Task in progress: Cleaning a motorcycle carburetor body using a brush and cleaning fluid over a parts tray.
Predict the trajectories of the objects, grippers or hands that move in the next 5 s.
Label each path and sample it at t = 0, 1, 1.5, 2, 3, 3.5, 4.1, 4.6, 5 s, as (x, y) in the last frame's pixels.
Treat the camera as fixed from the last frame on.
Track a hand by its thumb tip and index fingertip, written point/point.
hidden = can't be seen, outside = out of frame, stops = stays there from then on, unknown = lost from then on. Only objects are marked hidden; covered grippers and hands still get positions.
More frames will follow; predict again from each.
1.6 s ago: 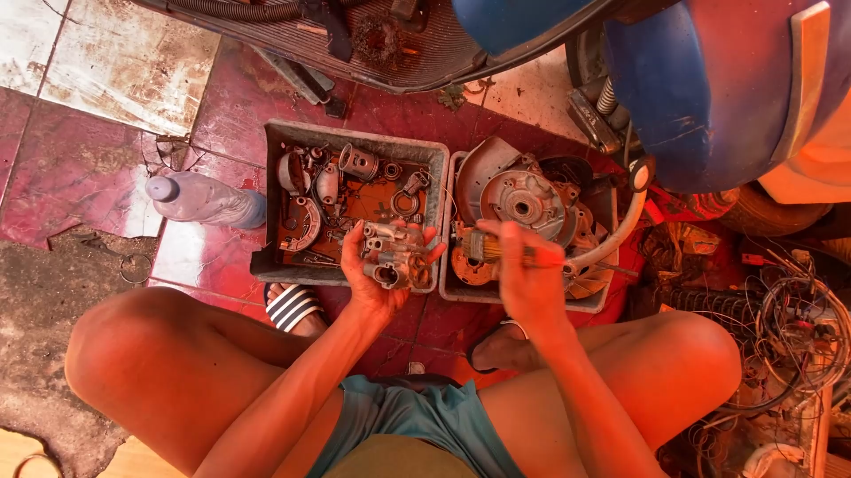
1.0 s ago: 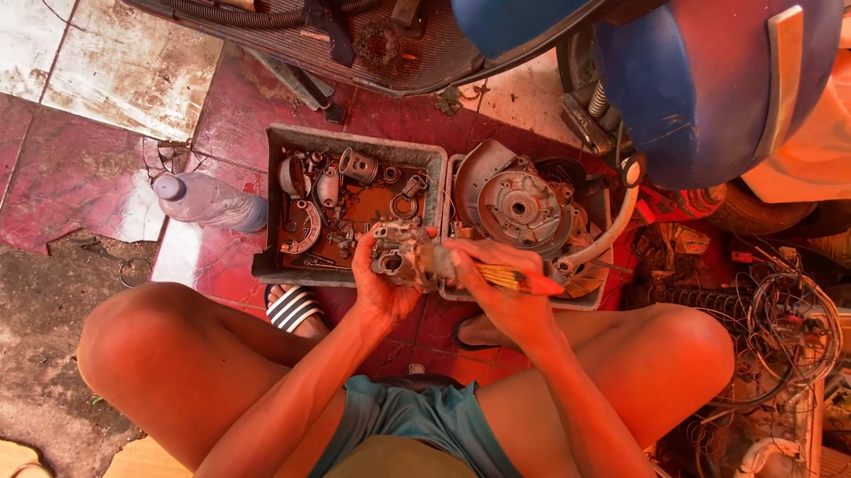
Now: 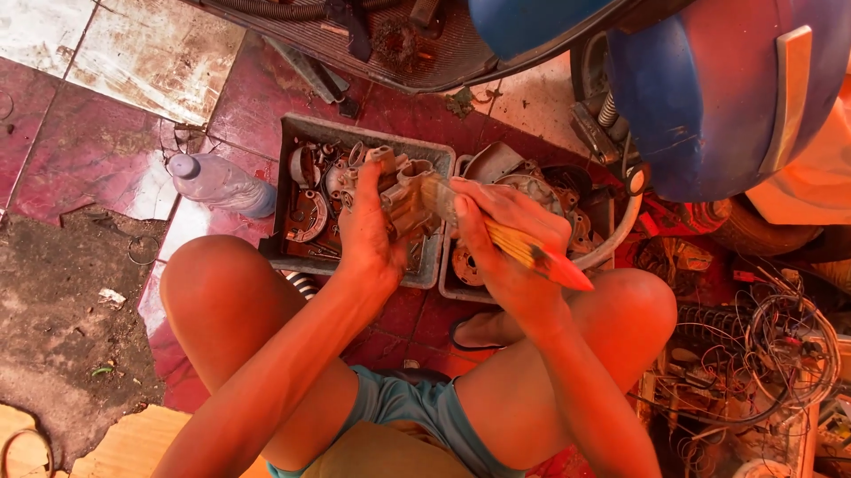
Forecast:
grey metal carburetor body: (410, 197) (388, 201) (387, 196) (378, 198) (363, 197) stops
paintbrush with yellow and red handle: (508, 239) (482, 215) (458, 226) (461, 247) (462, 271) (465, 265) (481, 253) (480, 267) (480, 262)
left hand: (385, 146)/(380, 175) (369, 168)/(369, 185) (355, 153)/(370, 188) (336, 173)/(394, 174) (322, 197)/(384, 164) (315, 212)/(378, 166) (323, 224)/(378, 173) stops
right hand: (460, 196)/(456, 182) (441, 187)/(430, 185) (416, 202)/(421, 192) (416, 215)/(409, 196) (416, 241)/(406, 224) (414, 241)/(405, 228) (427, 246)/(415, 240) (429, 265)/(413, 259) (436, 255)/(419, 250)

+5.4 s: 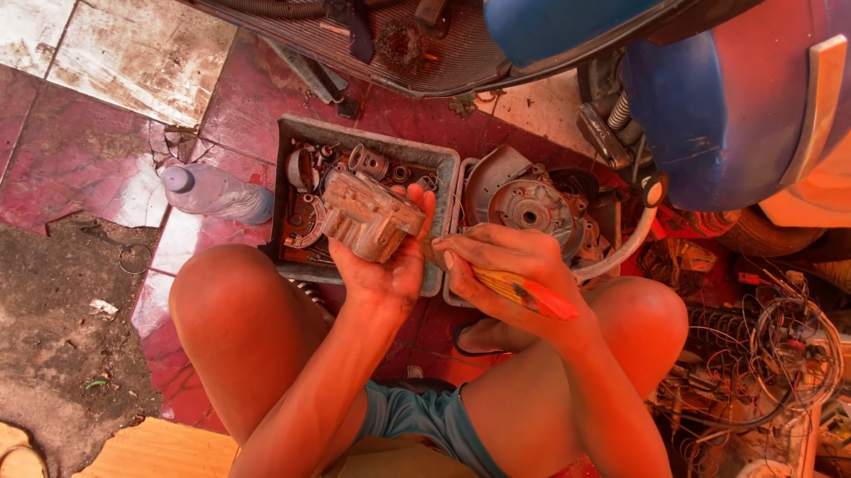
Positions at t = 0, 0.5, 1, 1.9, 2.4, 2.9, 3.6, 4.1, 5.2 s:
grey metal carburetor body: (370, 216) (395, 215) (404, 213) (414, 223) (405, 216) (386, 205) (372, 202) (366, 202) (397, 234)
paintbrush with yellow and red handle: (500, 280) (507, 280) (498, 290) (499, 271) (483, 281) (468, 286) (442, 312) (440, 309) (533, 255)
left hand: (325, 235)/(374, 186) (348, 201)/(406, 188) (365, 195)/(412, 204) (394, 184)/(413, 214) (366, 187)/(408, 196) (341, 196)/(401, 184) (330, 203)/(382, 185) (322, 205)/(377, 181) (337, 205)/(418, 174)
right hand: (452, 257)/(441, 252) (456, 247)/(447, 232) (448, 252)/(438, 237) (447, 232)/(438, 220) (434, 246)/(422, 242) (427, 256)/(412, 251) (400, 286)/(403, 273) (404, 287)/(395, 272) (503, 231)/(488, 216)

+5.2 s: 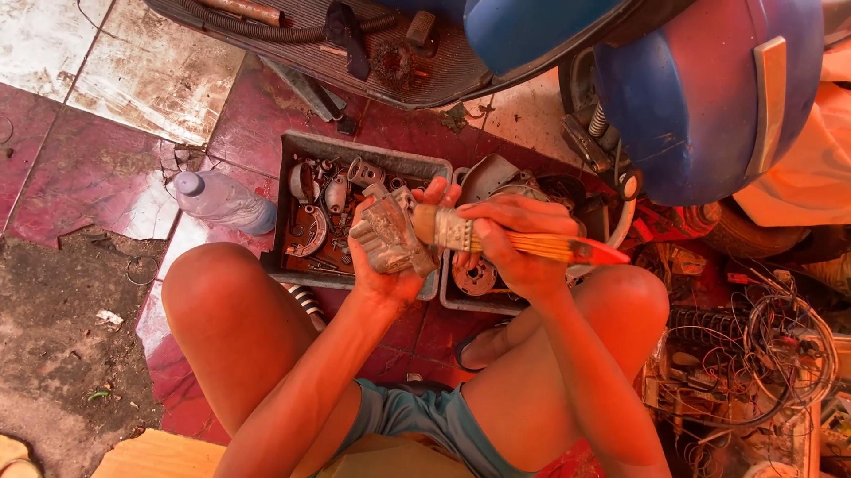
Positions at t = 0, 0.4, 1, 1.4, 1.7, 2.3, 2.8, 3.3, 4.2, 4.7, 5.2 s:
grey metal carburetor body: (394, 235) (395, 238) (406, 226) (414, 236) (417, 236) (410, 246) (429, 270) (439, 265) (459, 266) stops
paintbrush with yellow and red handle: (516, 242) (515, 237) (523, 207) (483, 222) (481, 221) (458, 225) (464, 232) (480, 270) (491, 270) (490, 276) (485, 278)
left hand: (337, 210)/(412, 178) (357, 193)/(422, 181) (384, 185)/(414, 195) (412, 196)/(377, 224) (419, 184)/(383, 215) (414, 202)/(376, 224) (426, 240)/(402, 255) (445, 253)/(426, 252) (466, 287)/(455, 245) (465, 282)/(450, 240) (465, 284)/(452, 247)
right hand: (486, 220)/(474, 208) (477, 217)/(468, 210) (493, 183)/(477, 181) (452, 205)/(441, 200) (449, 205)/(436, 200) (431, 218)/(422, 209) (454, 221)/(445, 219) (494, 259)/(479, 252) (495, 253)/(485, 248) (490, 258)/(479, 255) (478, 262)/(467, 263)

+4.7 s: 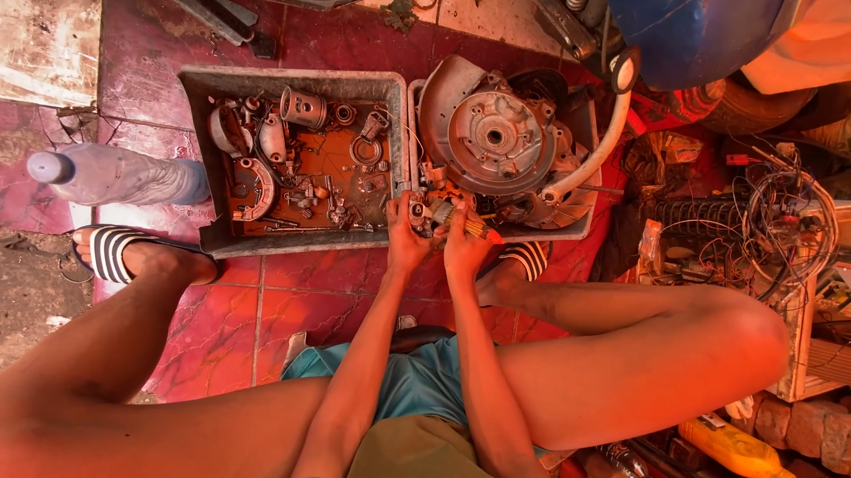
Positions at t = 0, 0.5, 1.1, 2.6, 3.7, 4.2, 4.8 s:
grey metal carburetor body: (425, 214) (423, 216) (424, 215) (420, 215) (403, 213) (401, 220) (422, 263)
paintbrush with yellow and red handle: (464, 223) (459, 227) (458, 223) (457, 224) (477, 221) (502, 225) (468, 224)
left hand: (438, 231)/(413, 187) (438, 233)/(417, 195) (435, 233)/(418, 193) (435, 232)/(419, 195) (436, 226)/(410, 201) (438, 226)/(399, 209) (373, 261)/(402, 229)
right hand: (461, 203)/(448, 200) (448, 210)/(436, 213) (444, 201)/(435, 213) (434, 203)/(442, 216) (481, 210)/(467, 200) (527, 209)/(508, 187) (501, 216)/(472, 190)

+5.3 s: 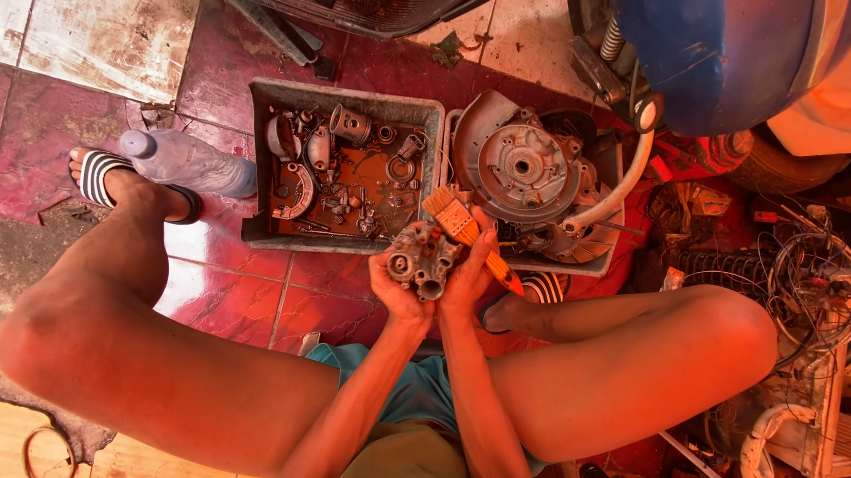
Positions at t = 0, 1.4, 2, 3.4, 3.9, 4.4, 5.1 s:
grey metal carburetor body: (423, 259) (400, 265) (383, 252) (377, 249) (371, 249) (375, 243) (407, 267)
paintbrush with yellow and red handle: (473, 240) (465, 267) (442, 234) (447, 214) (421, 208) (414, 191) (440, 128)
left hand: (389, 247)/(411, 224) (388, 226)/(416, 234) (370, 212)/(395, 221) (359, 210)/(383, 221) (352, 209)/(411, 212) (344, 212)/(398, 201) (372, 250)/(410, 215)
right hand: (487, 231)/(472, 208) (444, 272)/(391, 259) (399, 258)/(375, 233) (378, 249)/(357, 220) (376, 229)/(367, 215) (369, 205)/(358, 203) (390, 118)/(399, 153)

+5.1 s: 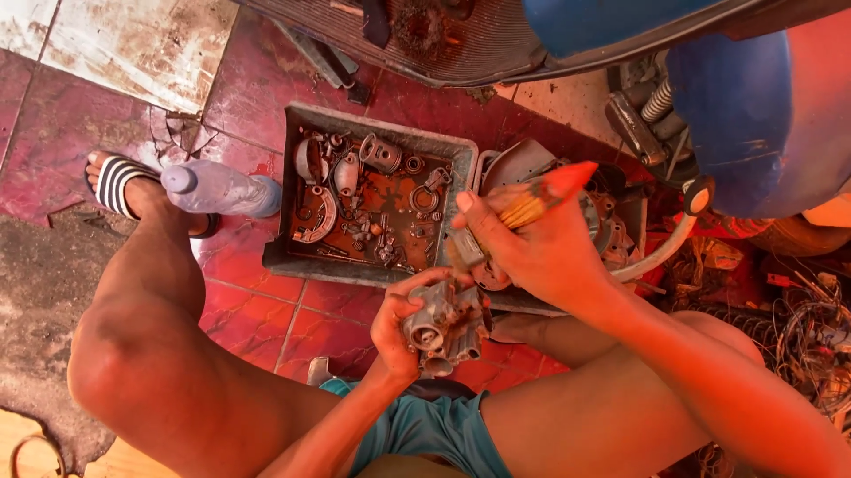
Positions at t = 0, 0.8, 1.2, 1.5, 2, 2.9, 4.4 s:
grey metal carburetor body: (445, 325) (463, 352) (470, 346) (471, 351) (475, 358) (480, 377) (487, 396)
paintbrush with yellow and red handle: (513, 216) (491, 241) (487, 257) (479, 258) (483, 269) (493, 264) (491, 271)
left hand: (412, 306)/(450, 271) (386, 294)/(484, 307) (399, 299)/(488, 304) (392, 303)/(485, 319) (388, 322)/(477, 321) (379, 336)/(489, 335) (444, 362)/(392, 335)
right hand: (465, 203)/(465, 232) (440, 257)/(449, 293) (438, 255)/(458, 277) (432, 271)/(443, 304) (432, 276)/(435, 295) (436, 272)/(435, 295) (437, 283)/(437, 304)

